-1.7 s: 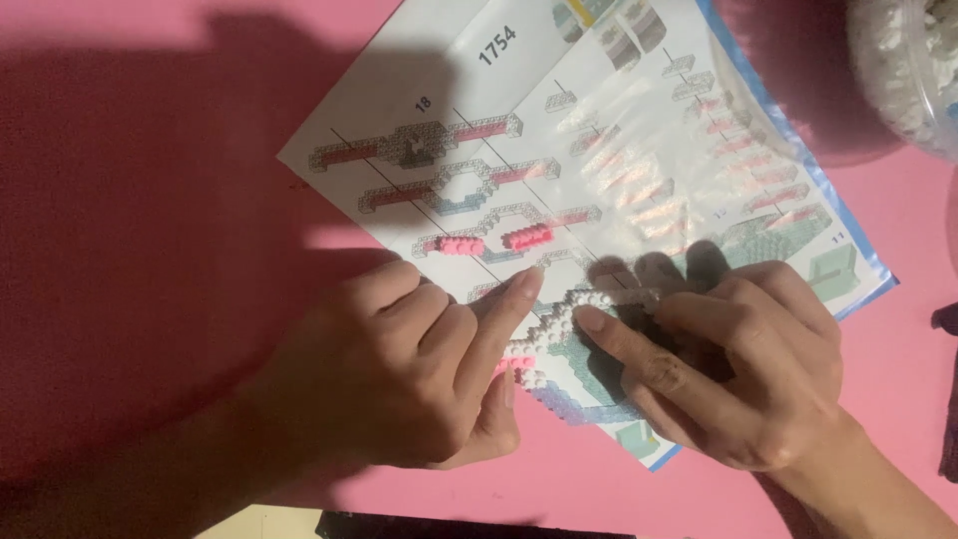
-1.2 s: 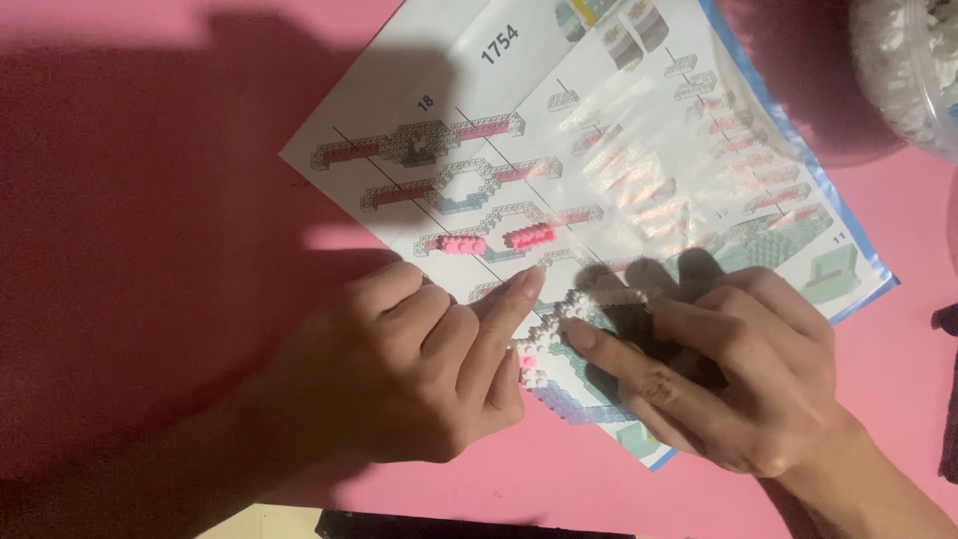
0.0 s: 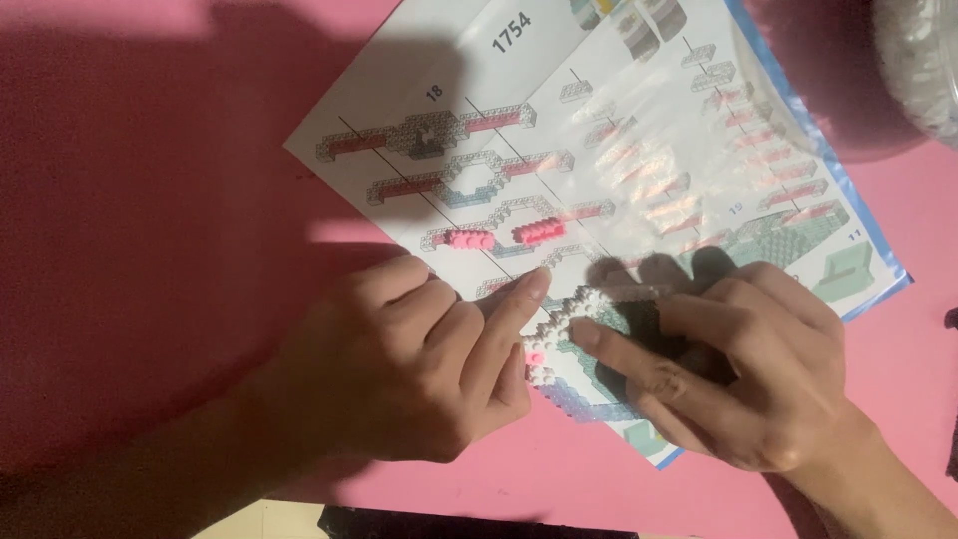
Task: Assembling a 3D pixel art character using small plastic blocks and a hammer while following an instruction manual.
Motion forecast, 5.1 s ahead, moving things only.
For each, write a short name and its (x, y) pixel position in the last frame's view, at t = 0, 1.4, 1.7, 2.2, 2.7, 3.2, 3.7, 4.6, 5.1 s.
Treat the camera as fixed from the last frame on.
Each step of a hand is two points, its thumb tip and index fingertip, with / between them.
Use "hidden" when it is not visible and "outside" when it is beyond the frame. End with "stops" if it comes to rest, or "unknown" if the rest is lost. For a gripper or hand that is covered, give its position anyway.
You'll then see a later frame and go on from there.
white, pink and blue block ring assembly: (617, 335) (616, 334) (612, 336) (605, 342) (609, 416) (623, 392) (625, 365) (621, 362) (620, 357)
left hand: (518, 336)/(535, 269) (518, 377)/(488, 288) (492, 362)/(436, 307) (480, 361)/(437, 326) (467, 407)/(463, 399) (419, 392)/(439, 391) (432, 451)/(453, 412) (512, 394)/(474, 345) (556, 389)/(475, 293)
right hand: (616, 344)/(590, 330) (620, 360)/(577, 332) (613, 351)/(575, 330) (590, 357)/(563, 342) (555, 423)/(623, 382) (647, 463)/(607, 437) (528, 422)/(565, 404) (548, 418)/(568, 385) (549, 415)/(556, 376)

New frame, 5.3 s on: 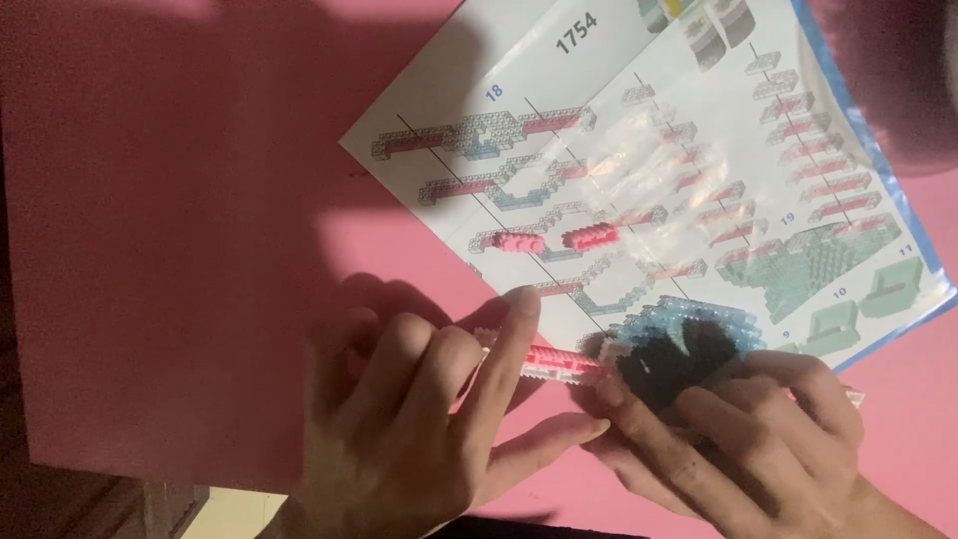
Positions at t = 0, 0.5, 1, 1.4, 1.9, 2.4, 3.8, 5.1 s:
white, pink and blue block ring assembly: (674, 362) (675, 365) (679, 361) (674, 366) (681, 375) (684, 370) (701, 380) (700, 357)
left hand: (615, 399)/(525, 297) (592, 387)/(520, 312) (545, 393)/(505, 315) (489, 452)/(507, 321) (579, 385)/(527, 337) (574, 366)/(509, 350) (592, 418)/(510, 389) (582, 389)/(514, 390)
right hand: (601, 429)/(608, 378) (582, 460)/(588, 387) (587, 463)/(592, 386) (560, 466)/(560, 373) (589, 445)/(640, 355) (617, 405)/(640, 369) (635, 402)/(668, 389) (696, 345)/(709, 281)

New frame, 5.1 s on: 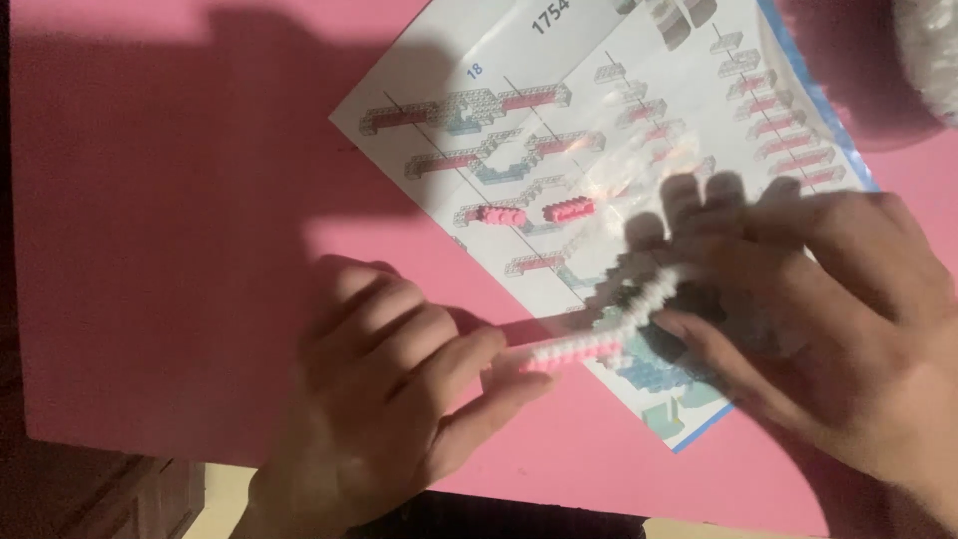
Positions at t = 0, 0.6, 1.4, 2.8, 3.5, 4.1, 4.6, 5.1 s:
white, pink and blue block ring assembly: (666, 322) (667, 313) (687, 317) (682, 317) (697, 321) (699, 327) (696, 344) (696, 343)
left hand: (559, 357)/(492, 352) (596, 472)/(566, 348) (588, 433)/(555, 342) (567, 424)/(552, 339) (576, 427)/(561, 344) (571, 430)/(563, 350) (578, 437)/(563, 362) (580, 436)/(565, 363)
right hand: (666, 315)/(676, 253) (611, 404)/(641, 248) (621, 408)/(624, 378) (670, 430)/(680, 406) (735, 444)/(724, 397) (778, 433)/(772, 420) (769, 454)/(797, 456) (760, 438)/(770, 422)

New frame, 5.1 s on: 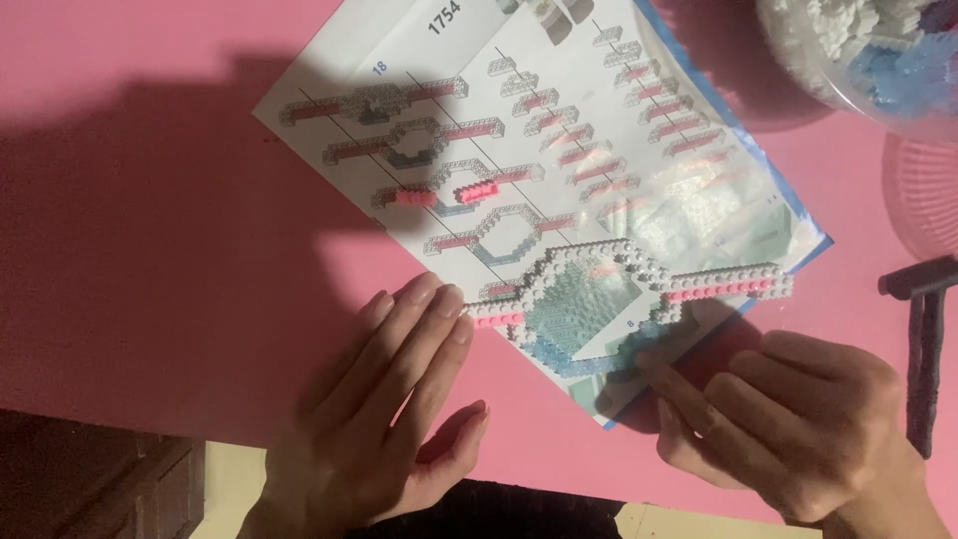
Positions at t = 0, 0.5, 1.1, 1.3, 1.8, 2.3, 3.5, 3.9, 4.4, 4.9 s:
white, pink and blue block ring assembly: (594, 307) (595, 307) (595, 308) (594, 308) (590, 319) (681, 349) (629, 364) (611, 359) (618, 376) (400, 385)
small black hammer: (924, 347) (924, 347) (924, 347) (924, 347) (924, 347) (887, 350) (858, 320) (846, 331) (798, 348) (553, 366)
left hand: (485, 396)/(466, 324) (481, 397)/(466, 326) (482, 398)/(463, 325) (480, 398)/(464, 327) (454, 387)/(426, 331) (519, 397)/(516, 380) (504, 372)/(467, 353) (508, 374)/(472, 356) (506, 418)/(475, 393) (233, 383)/(231, 348)
right hand: (658, 397)/(673, 384) (687, 377)/(679, 355) (700, 360)/(697, 343) (707, 349)/(696, 342) outside/(931, 294) (898, 448)/(924, 440) (858, 403)/(812, 379) (775, 396)/(783, 401) (752, 418)/(794, 367) (519, 452)/(573, 456)

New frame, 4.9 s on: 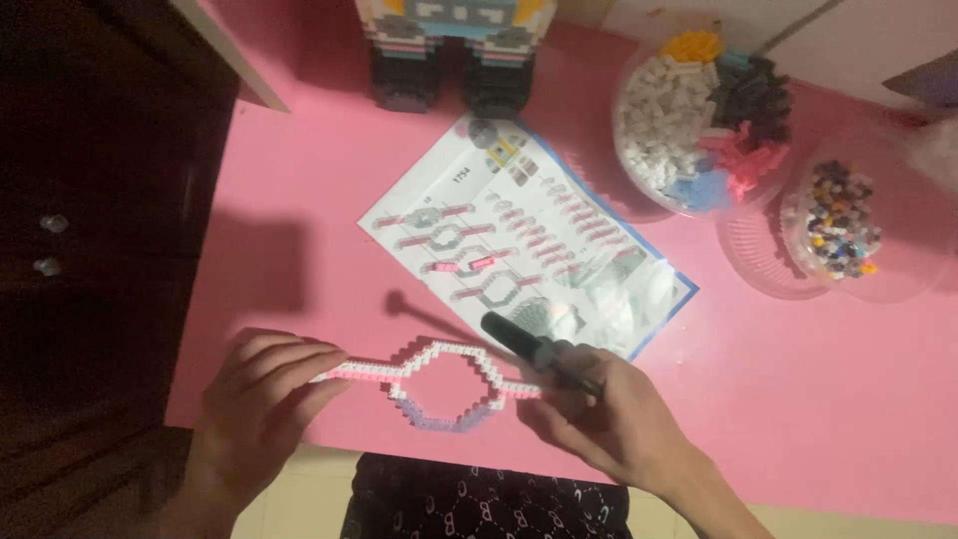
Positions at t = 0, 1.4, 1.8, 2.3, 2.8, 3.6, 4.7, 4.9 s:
white, pink and blue block ring assembly: (446, 386) (485, 397) (483, 407) (472, 403) (484, 366) (488, 372) (499, 370) (501, 367)
small black hammer: (545, 356) (573, 338) (534, 439) (477, 420) (447, 405) (440, 391) (480, 389) (440, 386)
left hand: (344, 383)/(342, 361) (410, 400)/(400, 338) (396, 432)/(400, 348) (380, 424)/(371, 321) (385, 364)/(327, 242) (367, 392)/(329, 343) (514, 509)/(531, 383) (511, 510)/(534, 382)
right hand: (529, 403)/(561, 401) (600, 408)/(591, 422) (560, 501)/(567, 509) (503, 476)/(506, 465) (476, 448)/(480, 433) (471, 446)/(473, 426) (505, 435)/(523, 447) (473, 434)/(494, 441)

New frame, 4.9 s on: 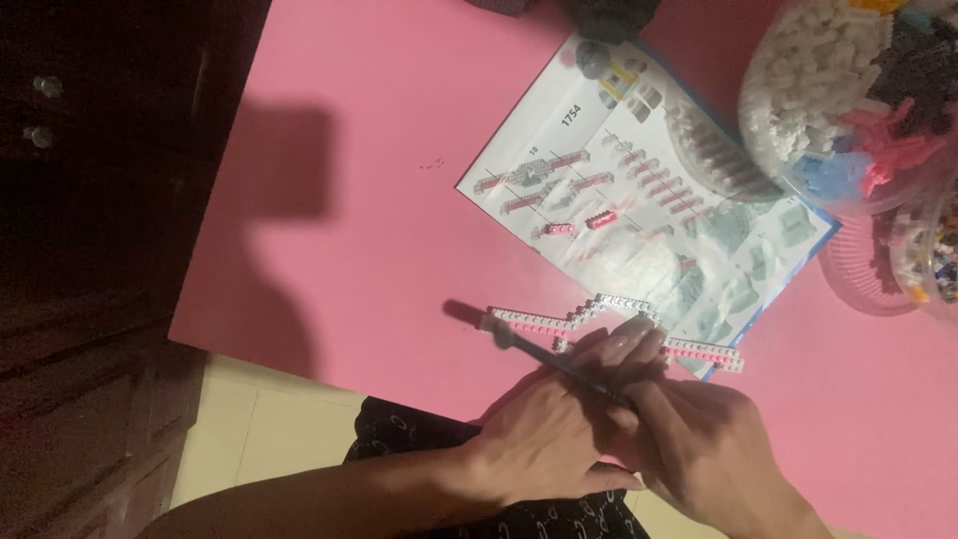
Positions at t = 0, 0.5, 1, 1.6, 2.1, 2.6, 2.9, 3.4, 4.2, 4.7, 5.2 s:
white, pink and blue block ring assembly: (615, 337) (617, 339) (615, 339) (614, 339) (613, 340) (611, 342) (616, 338) (615, 341) (627, 348) (637, 353) (635, 355)
small black hammer: (557, 364) (557, 365) (603, 376) (626, 394) (617, 377) (602, 382) (557, 390) (563, 379) (578, 377) (659, 390) (662, 393)
left hand: (646, 486)/(670, 356) (651, 483)/(674, 361) (646, 491)/(661, 353) (643, 491)/(661, 353) (642, 486)/(657, 352) (638, 489)/(663, 356) (638, 448)/(664, 355) (641, 462)/(666, 354) (637, 501)/(679, 377) (580, 439)/(554, 305) (577, 423)/(550, 302)
right hand: (617, 419)/(635, 423) (608, 411)/(635, 421) (658, 429)/(676, 436) (678, 445)/(684, 447) (671, 432)/(678, 433) (647, 429)/(660, 434) (612, 433)/(623, 437) (616, 432)/(631, 434) (629, 429)/(646, 441) (702, 459)/(691, 476) (696, 452)/(686, 448)

